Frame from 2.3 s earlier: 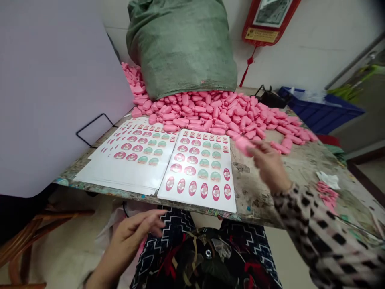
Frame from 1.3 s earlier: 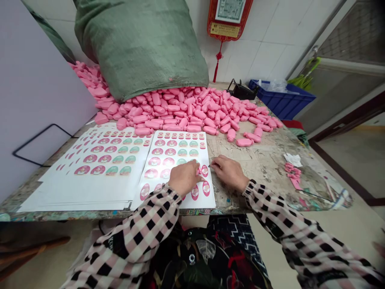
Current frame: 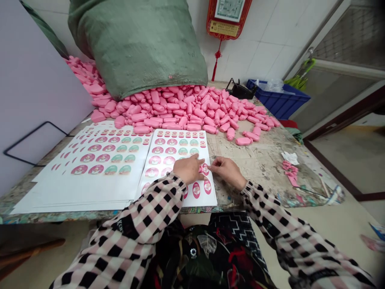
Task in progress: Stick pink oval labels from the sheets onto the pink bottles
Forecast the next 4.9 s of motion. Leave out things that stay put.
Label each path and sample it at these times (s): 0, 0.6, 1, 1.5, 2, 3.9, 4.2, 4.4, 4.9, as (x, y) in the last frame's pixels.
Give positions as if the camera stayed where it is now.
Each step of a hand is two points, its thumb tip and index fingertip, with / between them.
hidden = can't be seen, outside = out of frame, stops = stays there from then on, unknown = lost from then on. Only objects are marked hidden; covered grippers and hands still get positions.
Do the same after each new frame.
pink plastic bottle: (201, 169) (198, 167) (194, 163) (194, 180) (194, 182) (92, 288) (95, 279) (97, 265) hidden
pink plastic bottle: (243, 141) (243, 141) (243, 141) (243, 141) (243, 141) hidden (240, 144) (240, 141) (160, 260)
pink oval label: (205, 169) (206, 169) (214, 173) (199, 182) (196, 182) (95, 288) (97, 279) (97, 264) hidden
left hand: (207, 179)/(205, 162) (203, 180)/(202, 160) (204, 168)/(201, 157) (184, 157)/(203, 164) (185, 159)/(205, 164) outside/(103, 270) (108, 288)/(101, 265) (110, 273)/(97, 255) (171, 215)/(182, 220)
right hand: (210, 167)/(214, 170) (211, 167)/(214, 171) (221, 172)/(223, 174) (206, 181)/(209, 183) (203, 179)/(206, 182) unknown

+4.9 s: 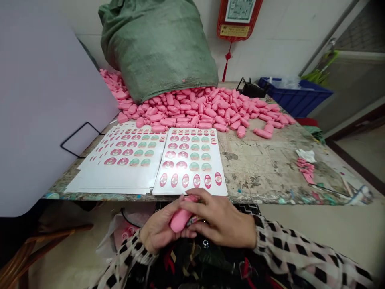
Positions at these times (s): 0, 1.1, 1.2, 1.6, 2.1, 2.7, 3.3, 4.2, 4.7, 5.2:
pink plastic bottle: (182, 218) (211, 178) (211, 178) (213, 177) (212, 177) (204, 168) (203, 176) (204, 182) (209, 189) (128, 237)
pink oval label: (218, 179) (218, 179) (218, 179) (218, 179) (219, 179) (228, 176) (205, 179) (206, 181) (210, 191) hidden
left hand: (186, 197)/(196, 203) (216, 187)/(214, 172) (216, 187)/(215, 171) (217, 187)/(218, 170) (217, 189)/(217, 169) (214, 168)/(211, 162) (195, 160)/(211, 163) (215, 192)/(212, 172) (221, 200)/(207, 167) (133, 236)/(129, 234)
right hand: (196, 226)/(183, 206) (226, 176)/(226, 178) (226, 176)/(226, 178) (223, 175)/(226, 178) (224, 175)/(226, 180) (234, 176)/(235, 177) (212, 176)/(215, 179) (215, 182)/(216, 183) (210, 173)/(210, 171) (239, 132)/(245, 128)

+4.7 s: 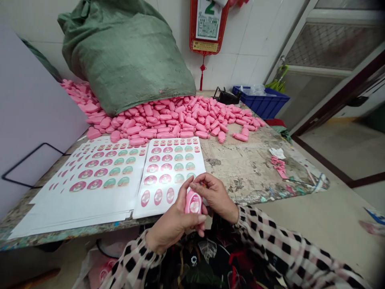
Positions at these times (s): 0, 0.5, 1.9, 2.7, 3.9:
pink plastic bottle: (193, 204) (104, 283) hidden hidden hidden
pink plastic bottle: (221, 137) (221, 135) (186, 198) (188, 196) (169, 193)
pink oval label: (194, 194) (194, 194) (194, 194) (194, 193) (200, 188)
left hand: (205, 215)/(191, 179) (112, 277)/(107, 275) (190, 203)/(190, 191) (191, 203)/(192, 186) (168, 180)/(179, 181)
right hand: (193, 187)/(194, 184) (219, 138)/(225, 135) (202, 186)/(202, 187) (198, 192)/(203, 193) (203, 190)/(207, 193)

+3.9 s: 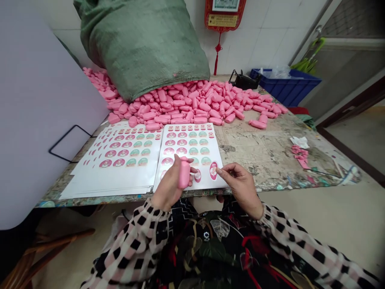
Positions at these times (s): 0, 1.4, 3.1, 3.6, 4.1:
pink plastic bottle: (184, 173) (193, 173) (133, 224) (133, 224) hidden
pink plastic bottle: hidden hidden hidden (224, 126) (220, 138)
pink oval label: (214, 170) (196, 176) (132, 225) (132, 225) hidden
left hand: (185, 159)/(195, 162) (195, 162)/(197, 161) unknown
right hand: (219, 171)/(222, 175) (205, 177)/(206, 179) (201, 113)/(206, 112) (224, 132)/(224, 129) (225, 141)/(220, 136)

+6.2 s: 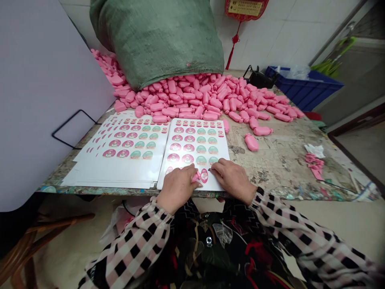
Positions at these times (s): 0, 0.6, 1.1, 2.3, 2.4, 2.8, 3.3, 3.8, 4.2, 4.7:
pink plastic bottle: (196, 177) (196, 177) (196, 177) (195, 176) (196, 177) (185, 178) (195, 181) (195, 181) (197, 182) (134, 232)
pink oval label: (204, 176) (204, 176) (204, 176) (205, 175) (207, 174) (205, 173) (196, 183) (198, 184) (199, 185) hidden
left hand: (199, 184)/(194, 179) (198, 185)/(197, 172) (198, 184)/(197, 173) (199, 188)/(201, 168) (200, 189)/(201, 171) (180, 160)/(195, 161) (186, 162)/(202, 163) (205, 174)/(204, 166) (212, 197)/(205, 176) (147, 228)/(140, 221)
right hand: (213, 171)/(214, 171) (213, 171)/(213, 172) (213, 174)/(213, 175) (211, 172)/(213, 176) (213, 172)/(215, 175) (212, 170)/(215, 172) (202, 178)/(207, 180) (203, 178)/(207, 182) (201, 182)/(206, 176) (251, 140)/(253, 140)

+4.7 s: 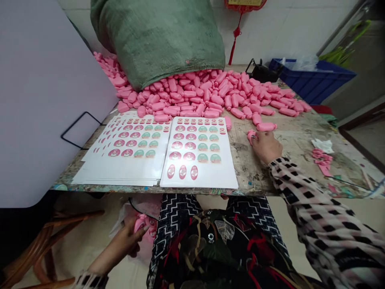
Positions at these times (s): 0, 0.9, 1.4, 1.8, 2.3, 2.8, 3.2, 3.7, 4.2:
pink plastic bottle: (252, 136) (173, 195) (184, 175) stops
left hand: (151, 223)/(146, 217) (186, 182)/(185, 178) (188, 180)/(187, 168) (188, 180)/(188, 167) stops
right hand: (254, 136)/(257, 136) (205, 173)/(200, 173) (202, 164)/(203, 165) (202, 166)/(202, 166) (203, 166)/(204, 167) (203, 169)/(204, 170) (202, 175)/(203, 177) (203, 167)/(203, 170) (202, 168)/(204, 171)

